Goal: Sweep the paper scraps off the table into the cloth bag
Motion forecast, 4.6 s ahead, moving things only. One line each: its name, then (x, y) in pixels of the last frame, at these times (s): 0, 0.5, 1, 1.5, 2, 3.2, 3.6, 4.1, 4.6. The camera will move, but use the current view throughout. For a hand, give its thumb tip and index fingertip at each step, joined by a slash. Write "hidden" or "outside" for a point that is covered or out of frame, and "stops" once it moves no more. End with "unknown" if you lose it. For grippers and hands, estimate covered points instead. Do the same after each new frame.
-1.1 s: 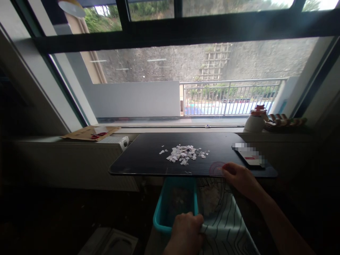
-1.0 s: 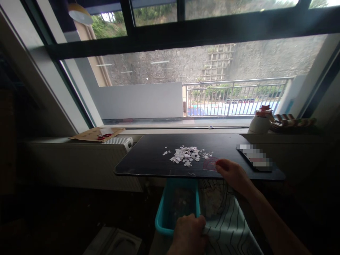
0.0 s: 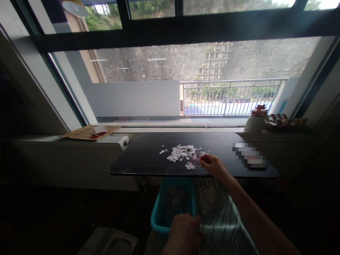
pink transparent protractor: (198, 159) (203, 158) (200, 158) (203, 157) (205, 159) (199, 161) (202, 161) (194, 160) (210, 161)
right hand: (202, 162)/(201, 162) (206, 160)/(205, 160) (204, 160)/(202, 160) (207, 159)/(205, 159) (209, 161)/(208, 161) (203, 162)/(202, 164) (206, 163)/(206, 165) (199, 161)/(198, 161) (214, 163)/(213, 163)

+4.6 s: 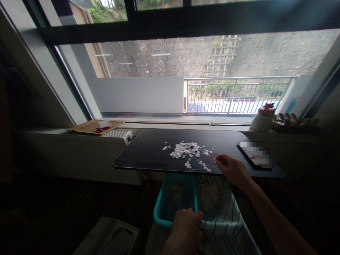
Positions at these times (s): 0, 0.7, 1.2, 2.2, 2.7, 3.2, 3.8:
pink transparent protractor: (212, 159) (216, 166) (218, 167) (194, 159) (194, 159) (193, 162) (194, 163)
striped cloth bag: (221, 210) (221, 211) (220, 211) (215, 208) (216, 211) stops
right hand: (217, 161)/(216, 161) (221, 167)/(219, 167) (223, 169)/(222, 170) (197, 160)/(196, 161) (198, 161)/(196, 160) (199, 162)/(196, 161) (199, 164)/(197, 164)

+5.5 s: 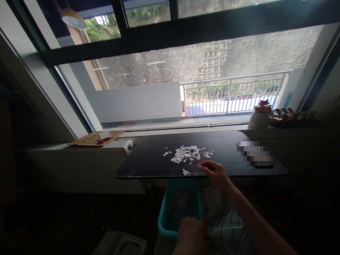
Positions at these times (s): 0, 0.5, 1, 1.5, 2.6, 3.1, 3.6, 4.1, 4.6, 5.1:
pink transparent protractor: (197, 166) (194, 169) (195, 165) (196, 163) (196, 163) (208, 160) (217, 162) (210, 160) (202, 163) (196, 167)
right hand: (203, 167)/(200, 167) (200, 169)/(197, 168) (199, 166)/(196, 165) (202, 164)/(200, 163) (200, 164)/(197, 163) (212, 161)/(210, 161) (222, 162)/(220, 162) (214, 161)/(212, 161) (207, 165)/(205, 163) (202, 168)/(200, 167)

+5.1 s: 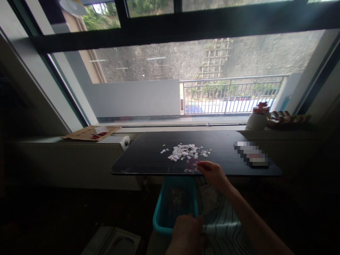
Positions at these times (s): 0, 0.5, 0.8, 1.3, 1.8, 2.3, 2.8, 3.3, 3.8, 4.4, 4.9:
pink transparent protractor: (193, 166) (195, 165) (196, 164) (202, 165) (204, 168) (206, 161) (196, 165) (197, 159) (198, 165) (194, 168) (195, 169)
right hand: (199, 167)/(197, 165) (201, 168)/(198, 166) (202, 165)/(199, 163) (209, 165)/(206, 165) (208, 169)/(205, 168) (211, 165)/(208, 163) (203, 166)/(199, 167) (201, 162)/(197, 162) (204, 166)/(200, 167) (200, 170)/(196, 171) (202, 172)/(198, 174)

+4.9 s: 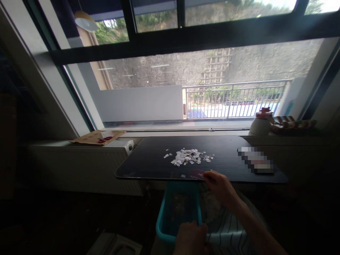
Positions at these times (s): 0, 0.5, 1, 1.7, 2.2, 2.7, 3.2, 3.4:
pink transparent protractor: (198, 174) (196, 176) (209, 173) (223, 172) (226, 169) (227, 175) (227, 173) (226, 177)
right hand: (205, 178)/(202, 179) (202, 178)/(200, 179) (211, 177)/(209, 177) (230, 175)/(227, 172) (229, 172)/(228, 169) (234, 177)/(230, 173) (233, 176)/(230, 174) (232, 179)/(229, 177)

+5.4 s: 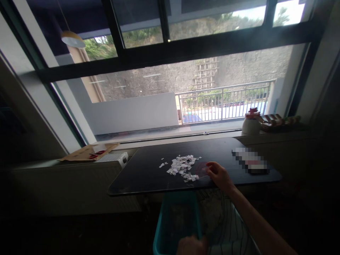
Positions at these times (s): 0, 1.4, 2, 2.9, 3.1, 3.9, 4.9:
pink transparent protractor: (203, 170) (203, 171) (202, 175) (212, 177) (209, 172) (216, 180) (212, 180)
striped cloth bag: (221, 224) (224, 227) (224, 228) (223, 228) (223, 228) (227, 230) (226, 230)
left hand: (204, 254)/(205, 246) outside/(207, 250) stops
right hand: (206, 168)/(205, 167) (206, 171)/(204, 169) (206, 173)/(204, 171) (215, 173)/(214, 171) (213, 172)/(212, 170) (220, 180)/(219, 177) (217, 182)/(216, 178)

